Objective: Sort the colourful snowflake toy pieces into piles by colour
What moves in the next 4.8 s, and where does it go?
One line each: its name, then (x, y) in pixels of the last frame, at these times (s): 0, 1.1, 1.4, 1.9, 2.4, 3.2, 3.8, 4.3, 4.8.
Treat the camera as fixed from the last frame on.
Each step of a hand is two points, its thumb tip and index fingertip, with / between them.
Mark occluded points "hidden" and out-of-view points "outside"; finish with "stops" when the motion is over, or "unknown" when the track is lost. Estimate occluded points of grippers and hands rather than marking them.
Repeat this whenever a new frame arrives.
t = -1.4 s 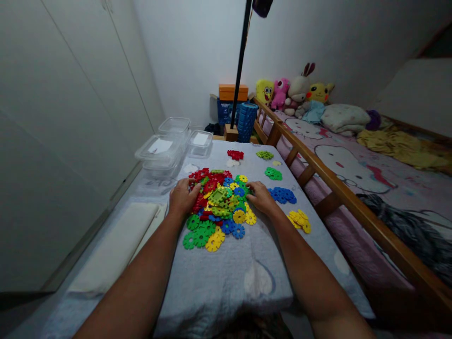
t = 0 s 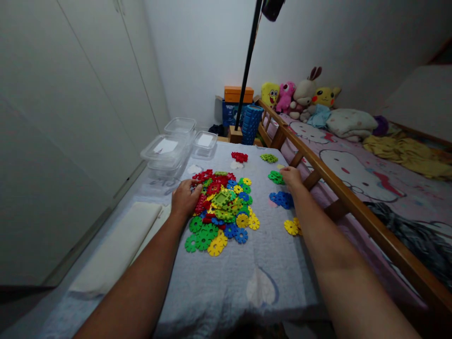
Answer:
green snowflake piece: (246, 189) (261, 186) (279, 192) (280, 179) (273, 175) hidden hidden hidden hidden
yellow snowflake piece: (246, 181) (246, 181) (246, 181) (246, 181) (246, 181) (247, 180) (258, 182) (293, 216) (292, 225)

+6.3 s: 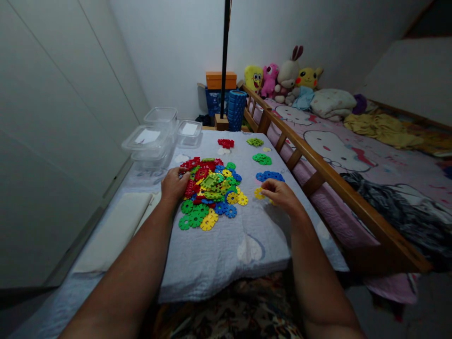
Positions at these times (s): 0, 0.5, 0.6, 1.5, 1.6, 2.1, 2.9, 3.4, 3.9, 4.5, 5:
yellow snowflake piece: (259, 193) (282, 198) (281, 198) hidden hidden hidden hidden hidden hidden hidden hidden
yellow snowflake piece: (232, 198) (232, 198) (232, 198) (233, 200) (235, 200) (282, 201) hidden hidden hidden hidden hidden
yellow snowflake piece: (243, 200) (243, 200) (243, 200) (243, 200) (243, 200) (243, 200) (243, 200) (244, 200) (285, 197) (286, 199) hidden
right hand: (261, 193)/(262, 192) (286, 200)/(283, 201) (286, 199)/(281, 199) (237, 200)/(238, 200) (240, 199)/(241, 200) (280, 200)/(279, 201) (249, 200)/(247, 196) (249, 200)/(244, 198) (289, 200)/(285, 200) (291, 201)/(287, 200) (241, 198)/(238, 191)

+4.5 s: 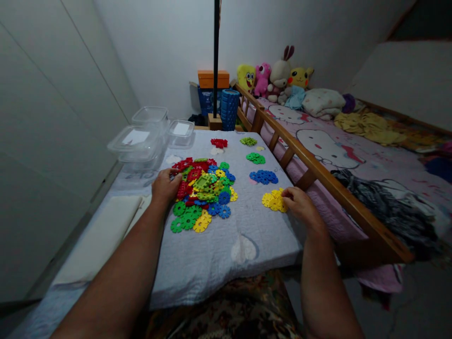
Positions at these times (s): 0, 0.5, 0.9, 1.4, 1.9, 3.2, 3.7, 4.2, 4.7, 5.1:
yellow snowflake piece: (233, 196) (233, 195) (234, 194) (244, 195) (276, 198) hidden hidden hidden hidden hidden
blue snowflake piece: (224, 198) (224, 198) (224, 198) (224, 198) (224, 198) (226, 200) (259, 171) (274, 174) (270, 176) hidden
right hand: (284, 199)/(280, 199) (235, 197)/(232, 191) (237, 199)/(235, 195) (249, 195)/(249, 197) (279, 204)/(279, 204) (231, 200)/(230, 198) (262, 168)/(262, 168) (280, 174)/(277, 173) (271, 176)/(269, 174) (250, 174)/(247, 170)

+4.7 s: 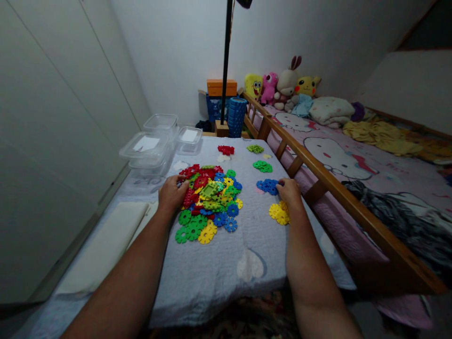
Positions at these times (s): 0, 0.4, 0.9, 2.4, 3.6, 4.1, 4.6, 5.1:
green snowflake piece: hidden hidden hidden (238, 189) (271, 167) (268, 168) hidden hidden
right hand: (278, 185)/(277, 183) (256, 183)/(253, 179) (243, 189)/(236, 186) (240, 196)/(232, 188) (274, 167)/(275, 166) (274, 168)/(272, 166) (240, 187)/(236, 179) (245, 184)/(245, 182)

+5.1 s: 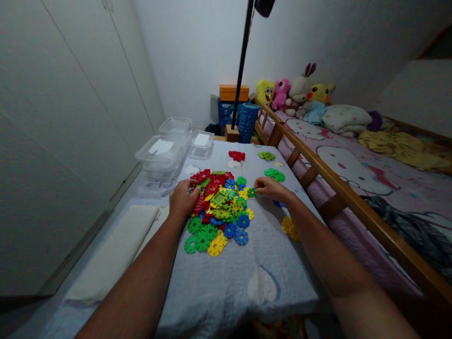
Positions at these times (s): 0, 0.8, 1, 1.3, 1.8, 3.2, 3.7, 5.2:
green snowflake piece: (251, 192) (281, 176) (281, 176) (279, 176) hidden hidden hidden hidden
green snowflake piece: (242, 182) (242, 182) (242, 182) (242, 182) (242, 180) hidden (280, 175) hidden
green snowflake piece: hidden hidden hidden hidden hidden (241, 184) (241, 184) (275, 170)
right hand: (257, 193)/(257, 191) (285, 176)/(284, 175) (285, 177)/(284, 175) (281, 172)/(280, 170) (250, 184)/(239, 178) unknown

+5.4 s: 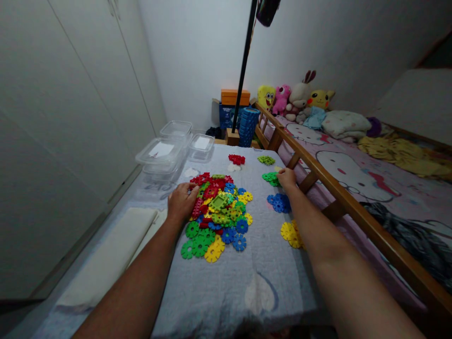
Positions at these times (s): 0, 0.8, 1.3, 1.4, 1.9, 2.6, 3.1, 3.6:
yellow snowflake piece: (248, 196) (247, 196) (268, 199) (276, 205) (281, 235) hidden hidden hidden
yellow snowflake piece: hidden hidden (248, 218) (248, 218) (248, 218) (249, 217) (253, 217) (296, 223)
right hand: (279, 177)/(278, 175) (250, 196)/(245, 190) (270, 199)/(267, 196) (278, 205)/(277, 203) (284, 234)/(283, 236) (249, 219)/(247, 215) (257, 215)/(256, 216) (299, 222)/(297, 220)

